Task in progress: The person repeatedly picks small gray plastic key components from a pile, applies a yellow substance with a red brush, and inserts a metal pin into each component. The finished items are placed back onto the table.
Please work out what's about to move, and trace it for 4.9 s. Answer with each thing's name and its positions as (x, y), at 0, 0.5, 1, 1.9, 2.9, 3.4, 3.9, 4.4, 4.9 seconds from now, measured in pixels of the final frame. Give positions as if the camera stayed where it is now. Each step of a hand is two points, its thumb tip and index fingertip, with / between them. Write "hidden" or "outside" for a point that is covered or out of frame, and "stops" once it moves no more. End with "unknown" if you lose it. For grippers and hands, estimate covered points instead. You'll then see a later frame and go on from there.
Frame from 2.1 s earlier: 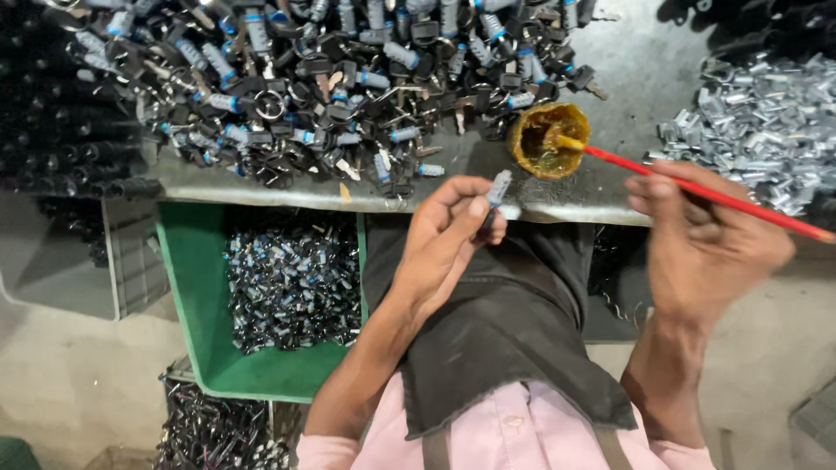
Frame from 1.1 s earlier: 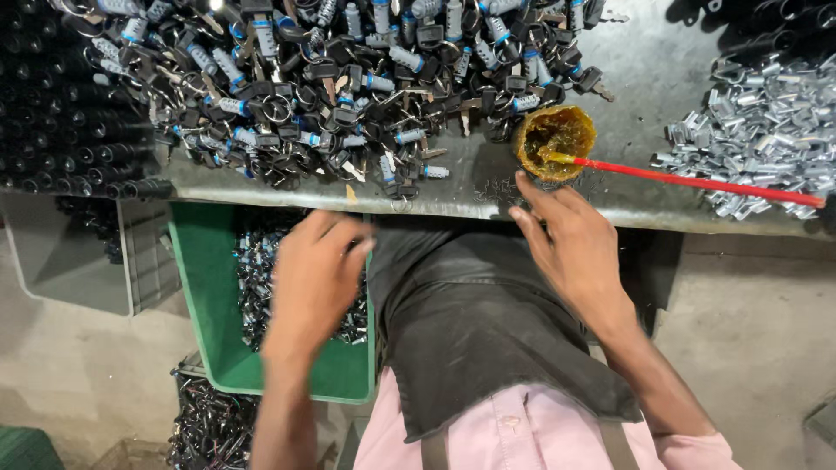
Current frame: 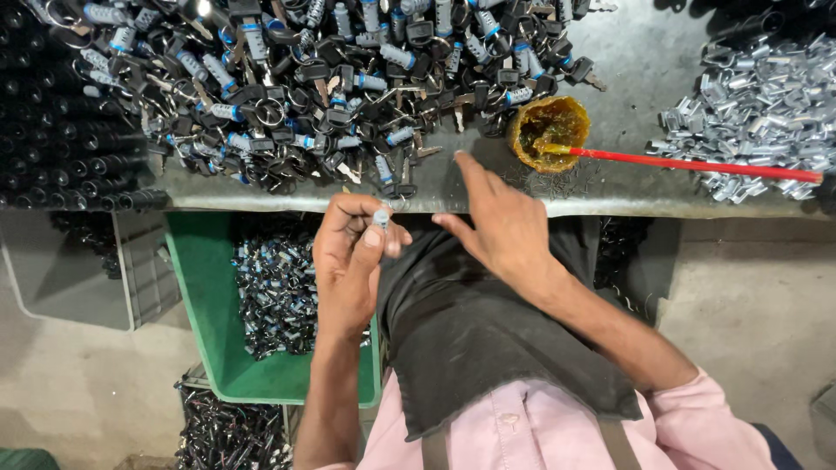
red-handled brush: (679, 162) (679, 162) (679, 162) (673, 183) (673, 166) stops
gray lock cylinder with keys: (381, 218) (428, 229) (455, 243) (497, 170) hidden hidden hidden hidden hidden
gray lock cylinder with keys: (384, 170) (384, 170) (384, 170) (384, 170) (395, 160) (441, 220) (479, 226) (489, 230) (497, 219)
left hand: (378, 229)/(378, 213) (428, 242)/(430, 218) (450, 257)/(457, 236) (477, 180)/(496, 174) (400, 174)/(381, 170) (440, 228)/(458, 230) (467, 235)/(481, 224) (469, 236)/(490, 224) (481, 237)/(486, 221)
right hand: (442, 219)/(465, 156) (467, 240)/(472, 232) (475, 252)/(480, 244) (669, 182)/(660, 180) (472, 221)/(465, 192) (492, 238)/(500, 226) (486, 243)/(496, 233) (500, 243)/(510, 232) (620, 195)/(686, 153)

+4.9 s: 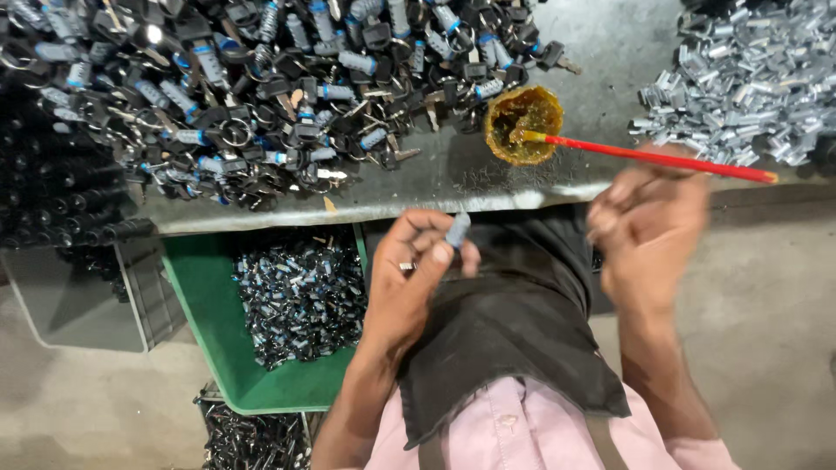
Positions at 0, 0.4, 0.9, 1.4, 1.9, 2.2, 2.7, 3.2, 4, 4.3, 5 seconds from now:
red-handled brush: (648, 157) (669, 170) (639, 164) (639, 164) (639, 164) (639, 164) (639, 164) (639, 164) (639, 164) (623, 150) (627, 159)
gray lock cylinder with keys: (457, 231) (475, 166) (377, 274) hidden hidden hidden hidden hidden hidden hidden hidden
gray lock cylinder with keys: (372, 138) (372, 138) (372, 138) (373, 140) (326, 189) (428, 234) (427, 237) (399, 230) (450, 243) (463, 179) (407, 257)
left hand: (449, 247)/(455, 230) (454, 179)/(472, 171) (378, 272)/(387, 234) (368, 153)/(357, 137) (334, 198)/(320, 184) (444, 241)/(446, 228) (443, 240)/(445, 241) (400, 245)/(412, 222) (437, 258)/(453, 232) (446, 199)/(454, 185) (395, 267)/(427, 243)
right hand: (585, 194)/(649, 145) (672, 157)/(665, 157) (548, 228)/(548, 206) (448, 225)/(440, 188) (468, 233)/(467, 223) (475, 235)/(476, 226) (464, 244)/(466, 235) (473, 243)/(477, 235) (503, 241)/(530, 191) (603, 162)/(610, 157) (572, 210)/(565, 190)

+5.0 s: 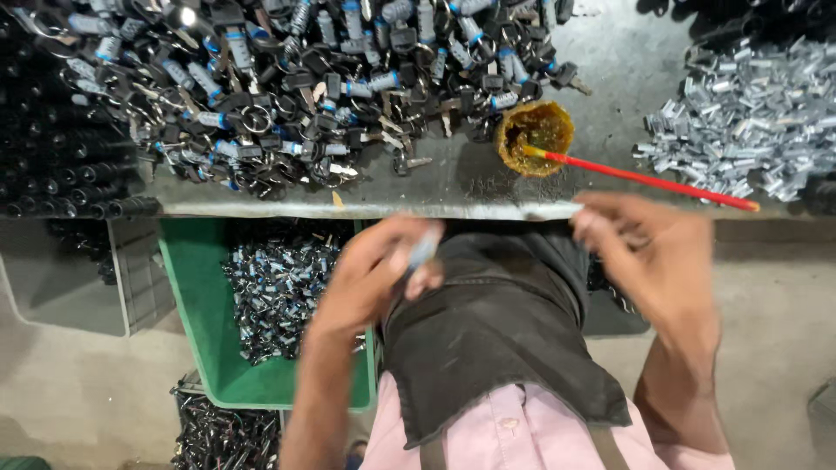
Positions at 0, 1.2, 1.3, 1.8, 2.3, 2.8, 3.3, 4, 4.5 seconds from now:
black-headed keys on a ring: (405, 163) (537, 262) (556, 254) outside hidden hidden hidden hidden hidden
gray lock cylinder with keys: hidden hidden hidden hidden hidden (323, 182) (409, 257) (453, 259) (374, 106)
bunch of black-headed keys and rings: hidden hidden hidden hidden hidden hidden hidden (481, 248) (578, 273)
left hand: (415, 258)/(445, 238) (389, 162)/(365, 125) (386, 153)/(360, 124) (394, 101)/(388, 63) (403, 91)/(398, 67) (316, 170)/(328, 167) (405, 266)/(412, 243) (453, 256)/(456, 234) (370, 111)/(368, 78)
right hand: (586, 219)/(580, 199) (534, 258)/(504, 236) (561, 256)/(531, 234) outside outside (459, 243)/(450, 210) (447, 247)/(443, 238) (511, 255)/(505, 254) (600, 268)/(585, 268)

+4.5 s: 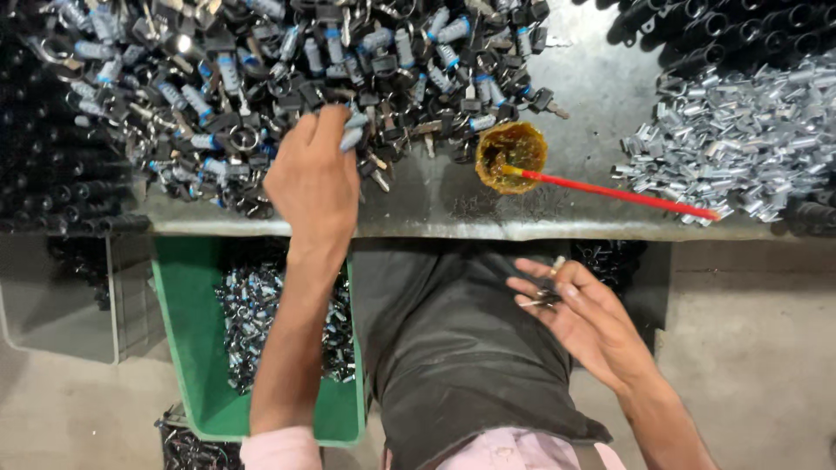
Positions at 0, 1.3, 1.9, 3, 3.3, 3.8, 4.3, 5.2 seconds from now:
gray lock cylinder with keys: (351, 137) (369, 219) (379, 220) (398, 271) (378, 178) (370, 200) (343, 205) (358, 217)
bunch of black-headed keys and rings: (546, 291) (473, 284) (504, 283) (475, 277) (490, 290) (486, 291) (482, 292) hidden
left hand: (349, 141)/(345, 113) (384, 200)/(375, 194) (380, 210)/(383, 181) (397, 263)/(411, 226) (381, 178)/(364, 161) (374, 189)/(356, 160) (344, 190)/(335, 161) (361, 218)/(352, 213)
right hand: (566, 286)/(553, 287) (490, 279)/(487, 289) (529, 266)/(522, 270) (490, 256)/(480, 257) (503, 269)/(491, 267) (501, 269)/(488, 270) (498, 273)/(487, 274) (824, 108)/outside

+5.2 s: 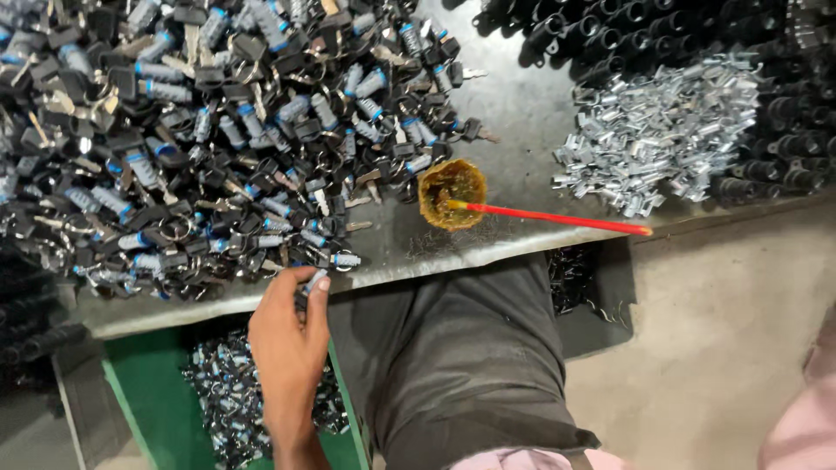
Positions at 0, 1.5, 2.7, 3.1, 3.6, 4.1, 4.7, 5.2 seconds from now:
gray lock cylinder with keys: (315, 281) (429, 322) hidden hidden hidden hidden hidden hidden
gray lock cylinder with keys: (345, 260) (345, 260) (345, 260) (298, 298) (352, 315) (393, 313) (403, 318) (422, 330)
left hand: (318, 281)/(308, 276) (418, 335)/(428, 312) (337, 308)/(319, 300) (298, 299)/(292, 287) (360, 324)/(361, 301) (374, 318)/(391, 303) (382, 323)/(402, 309) (403, 323)/(430, 316)
right hand: (728, 103)/(737, 81) (502, 282)/(525, 235) (426, 307)/(414, 278) (416, 292)/(398, 266) (409, 295)/(398, 281) (409, 323)/(411, 312) (421, 326)/(422, 314) (442, 329)/(457, 295)

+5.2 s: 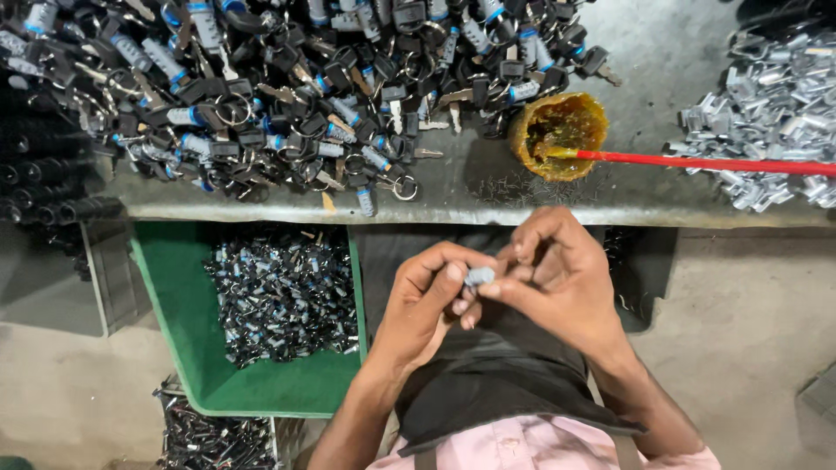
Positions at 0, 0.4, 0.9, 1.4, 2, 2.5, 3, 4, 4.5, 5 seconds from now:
red-handled brush: (692, 161) (708, 178) (734, 189) (700, 173) (695, 189) (695, 189) (695, 189) (695, 189) (703, 173) (729, 164)
gray lock cylinder with keys: (479, 277) (486, 198) (508, 181) (435, 256) hidden hidden hidden hidden hidden hidden
gray lock cylinder with keys: (366, 201) (366, 201) (366, 201) (366, 201) (338, 195) (434, 250) (428, 204) (473, 243) (489, 200) (523, 179)
left hand: (462, 264)/(490, 263) (472, 209)/(481, 195) (481, 192)/(502, 184) (423, 269)/(451, 240) (359, 202)/(340, 195) (472, 255)/(473, 257) (442, 214)/(439, 184) (464, 257)/(473, 236) (467, 221)/(473, 206) (491, 190)/(510, 182)
right hand: (502, 280)/(533, 246) (670, 177)/(680, 163) (728, 183)/(720, 183) (641, 187)/(637, 168) (480, 224)/(477, 204) (488, 263)/(500, 254) (488, 236)/(493, 228) (491, 255)/(500, 244) (659, 172)/(681, 163) (737, 153)/(715, 159)

